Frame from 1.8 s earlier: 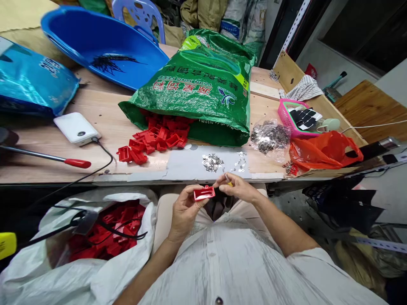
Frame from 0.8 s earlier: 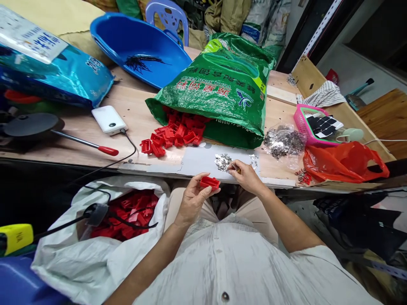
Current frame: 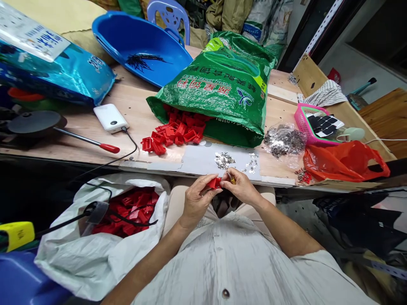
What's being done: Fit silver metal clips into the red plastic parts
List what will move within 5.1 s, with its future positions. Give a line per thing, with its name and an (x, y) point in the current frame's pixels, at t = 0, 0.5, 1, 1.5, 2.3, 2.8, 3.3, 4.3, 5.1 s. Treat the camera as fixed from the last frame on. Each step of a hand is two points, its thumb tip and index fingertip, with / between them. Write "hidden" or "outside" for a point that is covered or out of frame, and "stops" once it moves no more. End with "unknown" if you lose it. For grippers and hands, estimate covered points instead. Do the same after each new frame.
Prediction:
red plastic part: (214, 183) (216, 184) (206, 170) (207, 169) (205, 172) (209, 180) (210, 183) hidden hidden
red plastic part: hidden hidden hidden hidden hidden hidden hidden (190, 139) (210, 182)
small yellow-handled tool: (231, 179) (233, 181) (223, 170) (216, 172) (219, 171) hidden hidden hidden (249, 173)
left hand: (221, 190)/(217, 176) (221, 191)/(217, 178) (212, 175)/(211, 165) (211, 174)/(212, 164) (212, 177)/(210, 169) (205, 175)/(205, 179) (205, 177)/(207, 180) (171, 181)/(166, 175) (213, 184)/(210, 175)
right hand: (221, 182)/(225, 182) (221, 184)/(226, 183) (222, 173)/(218, 170) (218, 175)/(214, 174) (220, 174)/(216, 172) (217, 185)/(208, 174) (217, 180)/(209, 179) (192, 145)/(190, 137) (242, 177)/(238, 173)

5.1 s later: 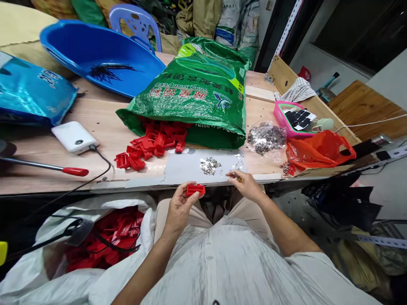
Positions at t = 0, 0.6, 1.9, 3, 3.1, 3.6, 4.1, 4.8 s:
red plastic part: (196, 191) (201, 191) (205, 194) (209, 201) (208, 201) (202, 196) (195, 193) (196, 194)
small yellow-handled tool: (235, 175) hidden hidden (222, 189) (222, 190) (221, 182) hidden hidden
left hand: (199, 192)/(195, 183) (204, 196)/(199, 186) (209, 197)/(207, 188) (213, 204)/(211, 195) (213, 205)/(211, 196) (204, 202)/(199, 192) (199, 198)/(194, 188) (200, 199)/(196, 190)
right hand: (229, 180)/(225, 177) (241, 172)/(240, 172) (214, 190)/(212, 194) (212, 198)/(218, 191) (213, 198)/(218, 192) (211, 191)/(212, 186) (215, 174)/(212, 174) (215, 174)/(214, 174)

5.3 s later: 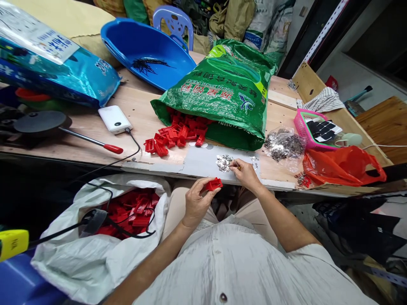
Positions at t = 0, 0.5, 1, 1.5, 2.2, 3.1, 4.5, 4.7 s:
red plastic part: (214, 184) (216, 184) (215, 181) (212, 175) (210, 171) (207, 173) (178, 183) hidden
small yellow-handled tool: (236, 167) (230, 175) (233, 175) (227, 173) (220, 175) (224, 171) hidden hidden
left hand: (218, 189)/(215, 180) (220, 186)/(220, 179) (220, 186)/(217, 177) (215, 179)/(215, 171) (213, 175)/(217, 164) (212, 177)/(213, 170) (177, 181)/(174, 185) unknown
right hand: (231, 168)/(230, 168) (222, 178)/(222, 176) (223, 176)/(224, 177) (224, 175)/(220, 172) (221, 177)/(216, 176) (224, 176)/(219, 173) (215, 170)/(210, 167) (208, 161)/(205, 153)

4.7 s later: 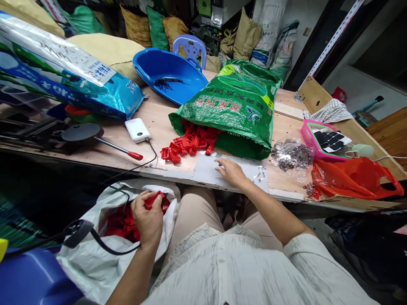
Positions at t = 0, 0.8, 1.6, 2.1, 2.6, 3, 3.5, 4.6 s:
red plastic part: hidden (211, 179) (225, 196) (224, 195) (222, 193) (224, 197) (227, 198) (230, 201)
small yellow-handled tool: hidden hidden hidden (257, 184) (240, 188) hidden hidden (242, 191)
right hand: (217, 168)/(214, 161) (210, 182)/(211, 180) (255, 182)/(253, 181) (250, 184)/(250, 182) (233, 190)/(232, 190) (232, 192)/(229, 194) (233, 194)/(230, 197) (234, 197)/(240, 194)

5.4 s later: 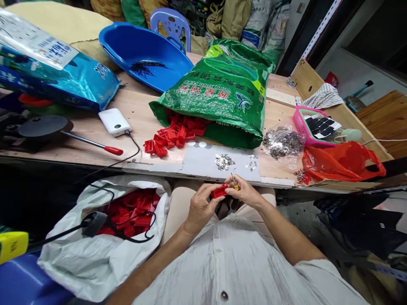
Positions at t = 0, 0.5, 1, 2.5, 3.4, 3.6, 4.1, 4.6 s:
red plastic part: (219, 191) (218, 192) (209, 186) (211, 183) (210, 171) (210, 170) (210, 171) (209, 174)
small yellow-handled tool: (235, 185) (235, 185) hidden hidden (221, 173) (221, 173) (218, 175) hidden
left hand: (223, 198)/(223, 188) (219, 198)/(218, 188) (211, 190)/(205, 181) (214, 187)/(214, 173) (214, 176)/(217, 164) (215, 176)/(218, 164) (215, 176)/(217, 167) (214, 177)/(214, 170)
right hand: (225, 190)/(227, 184) (225, 191)/(225, 184) (233, 164)/(232, 164) (219, 192)/(220, 192) (223, 176)/(218, 174) stops

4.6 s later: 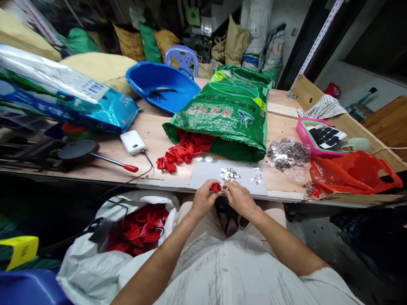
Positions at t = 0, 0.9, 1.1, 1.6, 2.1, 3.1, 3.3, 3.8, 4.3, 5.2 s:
red plastic part: (216, 187) (217, 198) (217, 198) (214, 195) (218, 196) hidden hidden hidden hidden hidden
red plastic part: hidden hidden hidden hidden hidden hidden hidden (169, 171) (208, 189) (222, 201)
small yellow-handled tool: hidden hidden hidden hidden hidden (266, 181) (263, 181) (268, 185) (261, 185) (247, 199)
left hand: (220, 191)/(220, 184) (210, 194)/(213, 196) (210, 194)/(215, 195) (210, 190)/(212, 191) (214, 191)/(216, 192) (159, 208)/(155, 209) (164, 201)/(159, 197) (179, 172)/(175, 169) (208, 192)/(203, 179) (225, 203)/(223, 192)
right hand: (226, 190)/(223, 189) (226, 201)/(223, 189) (228, 201)/(225, 190) (223, 197)/(216, 189) (226, 193)/(220, 191) (261, 183)/(262, 182) (258, 182)/(260, 183) (260, 182)/(260, 182) (254, 187)/(255, 185) (240, 201)/(240, 200)

